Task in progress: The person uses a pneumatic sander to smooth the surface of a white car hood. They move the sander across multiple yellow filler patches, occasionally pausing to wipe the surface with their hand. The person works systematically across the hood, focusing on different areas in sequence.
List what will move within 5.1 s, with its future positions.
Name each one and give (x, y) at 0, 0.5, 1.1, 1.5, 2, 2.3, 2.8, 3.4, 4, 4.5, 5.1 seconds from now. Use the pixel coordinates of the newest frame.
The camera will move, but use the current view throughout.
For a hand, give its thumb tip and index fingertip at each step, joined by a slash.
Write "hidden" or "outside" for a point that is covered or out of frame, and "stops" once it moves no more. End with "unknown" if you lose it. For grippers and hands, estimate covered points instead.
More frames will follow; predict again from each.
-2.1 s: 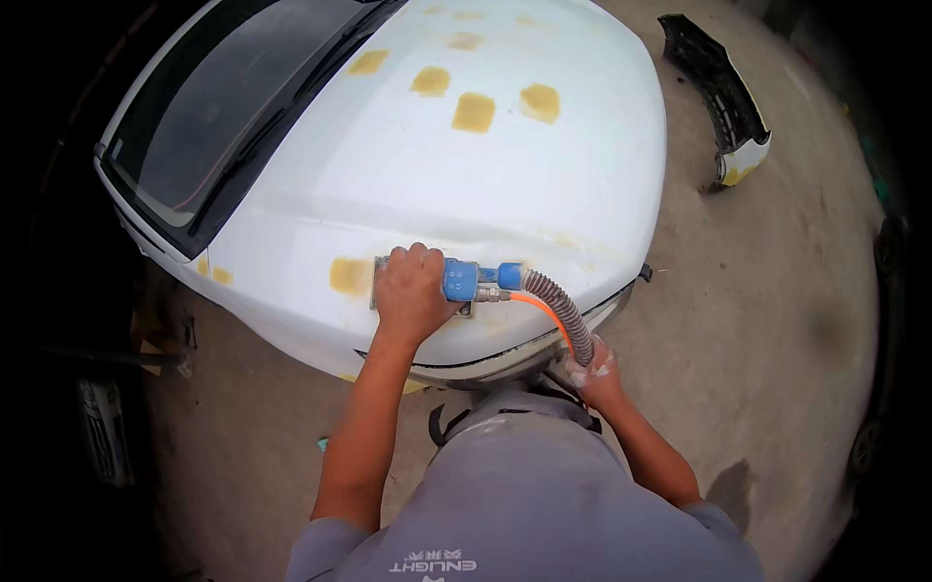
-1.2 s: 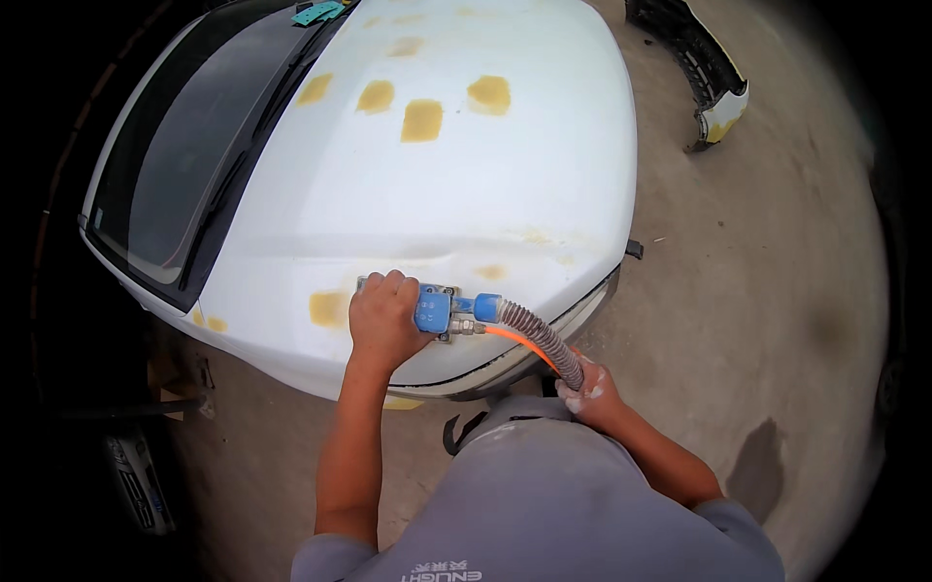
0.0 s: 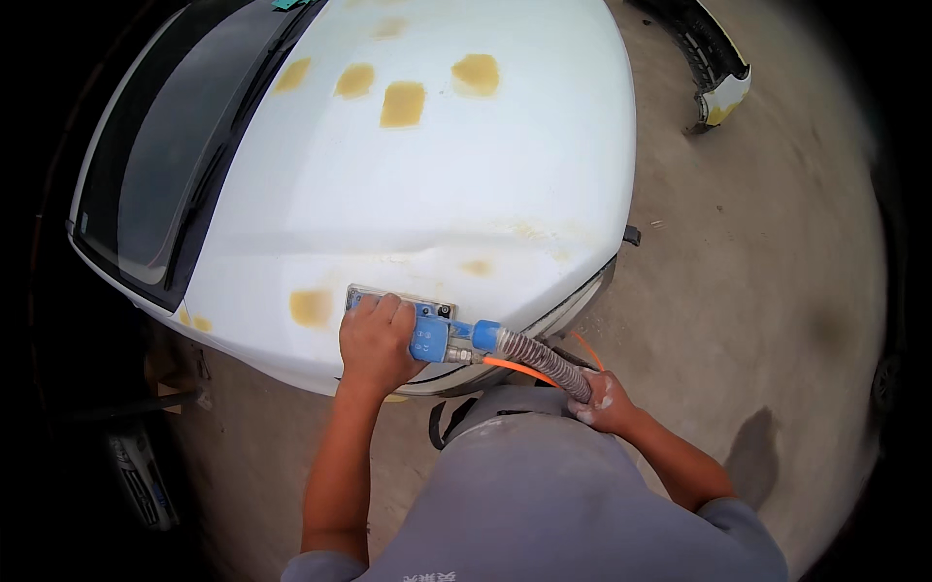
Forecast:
blue pneumatic sander: (417, 330) (390, 290) (375, 305) (403, 324) (418, 318) (349, 317) (365, 315) (345, 312) (324, 321) (341, 317) (372, 276)
gray ribbed hose with orange air line: (545, 361) (522, 308) (527, 300) (563, 315) (582, 301) (499, 297) (519, 292) (497, 294) (473, 310) (495, 296) (519, 273)
left hand: (424, 337)/(406, 324) (399, 296)/(377, 284) (387, 306)/(369, 297) (421, 332)/(404, 321) (436, 322)/(425, 315) (360, 316)/(339, 309) (375, 314)/(354, 309) (363, 311)/(341, 306) (343, 322)/(321, 314) (353, 316)/(335, 311) (383, 277)/(365, 265)
right hand: (573, 400)/(568, 383) (537, 362)/(539, 349) (543, 357)/(549, 348) (566, 366)/(580, 364) (582, 355)/(591, 348) (521, 346)/(530, 339) (537, 342)/(544, 336) (526, 344)/(532, 337) (506, 362)/(508, 352) (523, 350)/(529, 343) (538, 332)/(549, 330)

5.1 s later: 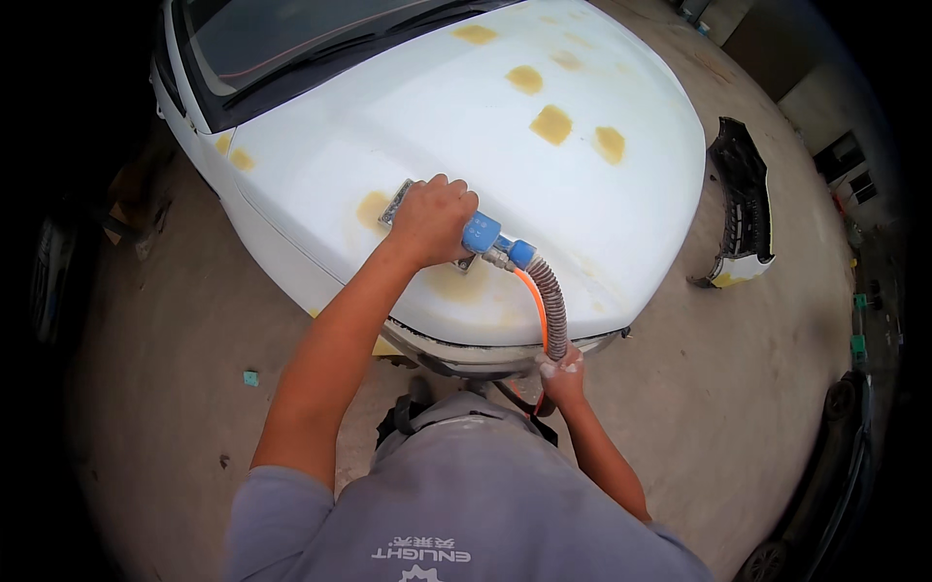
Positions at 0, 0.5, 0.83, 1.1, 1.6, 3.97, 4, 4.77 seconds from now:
blue pneumatic sander: (457, 230) (481, 257) (472, 308) (459, 273) (466, 293) (489, 287) (493, 294) (485, 304)
gray ribbed hose with orange air line: (552, 303) (561, 333) (540, 392) (520, 375) (530, 388) (515, 411) (517, 414) (498, 430)
left hand: (463, 237)/(461, 217) (477, 268)/(482, 248) (466, 314)/(473, 293) (458, 282)/(463, 260) (459, 303)/(471, 276) (374, 255)/(383, 240) (361, 261)/(370, 249) (330, 162)/(316, 150)
right hand: (542, 356)/(549, 360) (546, 379)/(553, 383) (537, 425)/(540, 418) (526, 419)/(526, 404) (541, 424)/(538, 411) (478, 298)/(515, 255) (484, 307)/(523, 265) (474, 313)/(518, 279)

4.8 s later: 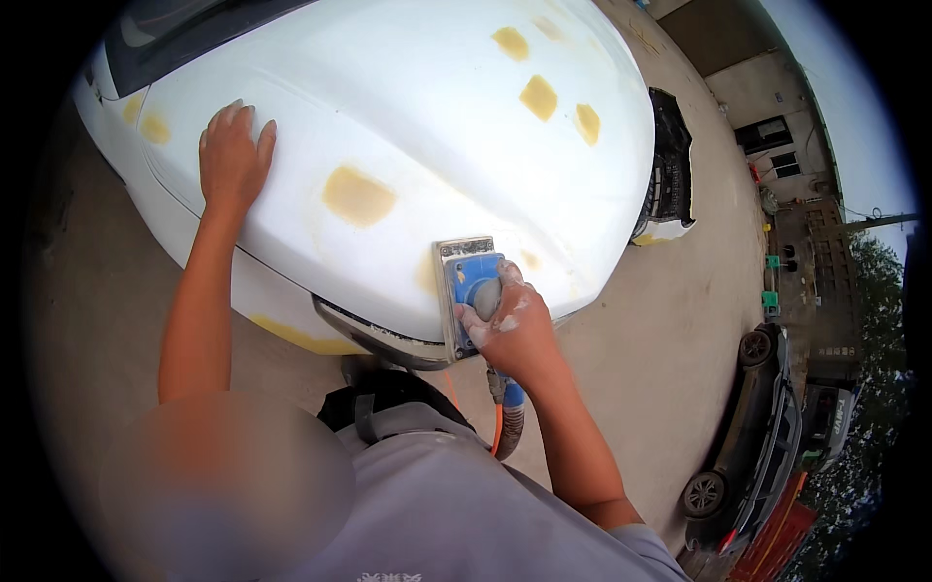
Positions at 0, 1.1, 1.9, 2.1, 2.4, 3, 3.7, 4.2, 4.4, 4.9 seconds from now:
blue pneumatic sander: (472, 297) (457, 334) (482, 303) (446, 341) (467, 338) (498, 311) (435, 305) (422, 304) (499, 329) (476, 314)
gray ribbed hose with orange air line: (510, 431) (368, 472) (390, 455) (363, 478) (386, 476) (410, 449) (364, 460) (367, 460) (413, 468) (396, 461)
left hand: (262, 125)/(243, 111) (229, 36)/(228, 23) (243, 33)/(226, 54) (243, 34)/(225, 59) (247, 31)/(230, 55) stops
right hand: (463, 309)/(505, 267) (452, 330)/(514, 331) (470, 290)/(530, 300) (436, 327)/(503, 327) (459, 325)/(519, 327) (490, 291)/(548, 300) (427, 301)/(496, 297) (417, 305)/(485, 294) (486, 312)/(543, 315) (468, 297)/(529, 301)

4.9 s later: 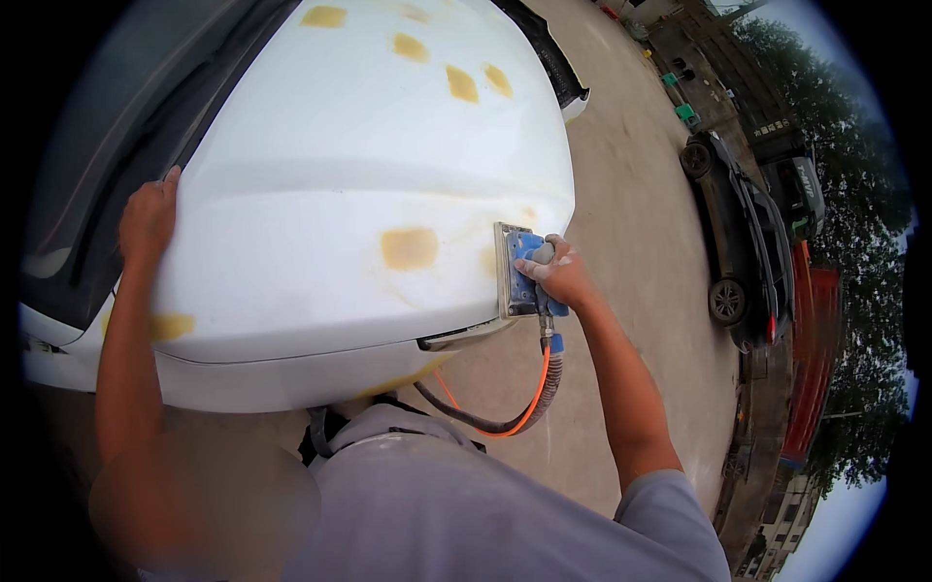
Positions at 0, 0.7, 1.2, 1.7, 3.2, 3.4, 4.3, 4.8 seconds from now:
blue pneumatic sander: (524, 271) (506, 290) (523, 273) (518, 269) (404, 248) (427, 234) (431, 277) (426, 265)
gray ribbed hose with orange air line: (542, 400) (528, 422) (542, 401) (546, 393) (475, 387) (485, 380) (488, 416) (487, 406)
right hand: (516, 263)/(548, 240) (501, 295)/(534, 266) (522, 270)/(551, 247) (512, 268)/(544, 239) (392, 246)/(432, 203) (412, 229)/(451, 188) (417, 271)/(453, 236) (416, 260)/(453, 232)

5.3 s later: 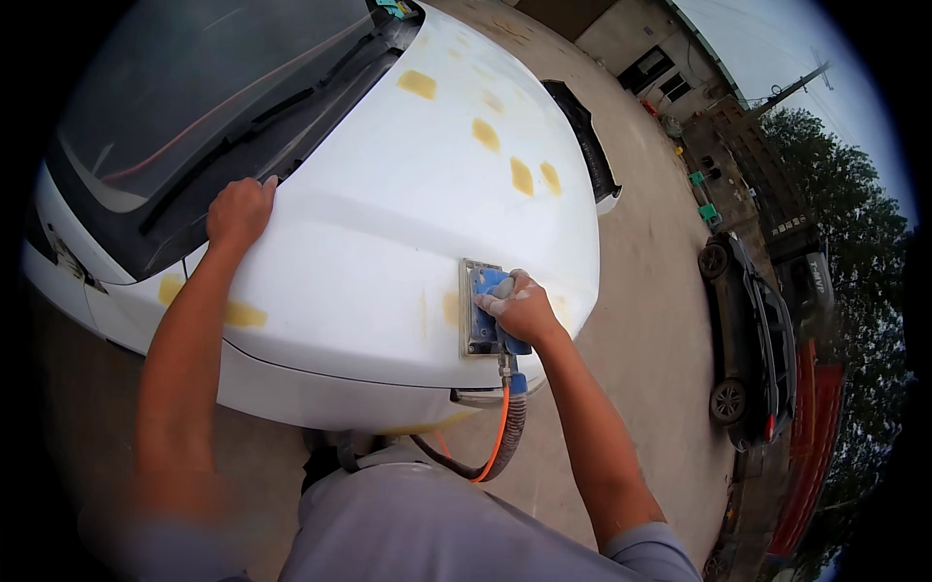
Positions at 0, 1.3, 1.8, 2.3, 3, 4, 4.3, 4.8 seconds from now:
blue pneumatic sander: (489, 308) (477, 312) (468, 332) (465, 347) (478, 316) (492, 326) stops
gray ribbed hose with orange air line: (508, 439) (508, 444) (510, 455) (511, 469) (513, 446) stops
right hand: (478, 305)/(508, 290) (469, 316)/(501, 293) (462, 336)/(492, 310) (458, 348)/(485, 318) (466, 316)/(496, 298) (480, 322)/(510, 310) (479, 320)/(508, 307) (478, 319)/(508, 302)

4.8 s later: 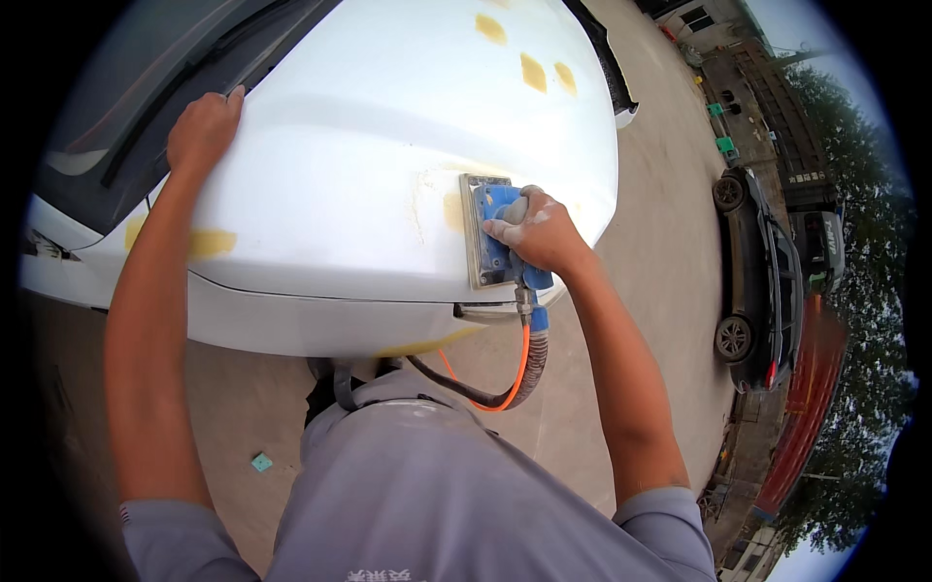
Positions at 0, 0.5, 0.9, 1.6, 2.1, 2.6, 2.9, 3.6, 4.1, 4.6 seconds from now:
blue pneumatic sander: (494, 231) (497, 215) (486, 224) (478, 255) (475, 198) (468, 199) (466, 199) (472, 199) (433, 174) (452, 217)
gray ribbed hose with orange air line: (530, 374) (535, 359) (532, 366) (526, 391) (565, 305) (579, 276) (580, 276) (570, 278) (570, 291) (565, 295)
right hand: (483, 224)/(518, 206) (486, 211)/(521, 194) (481, 226)/(513, 201) (477, 262)/(510, 227) (483, 223)/(485, 163) (499, 231)/(463, 183) (498, 229)/(466, 177) (500, 228)/(476, 171) (459, 203)/(429, 152) (482, 243)/(460, 189)

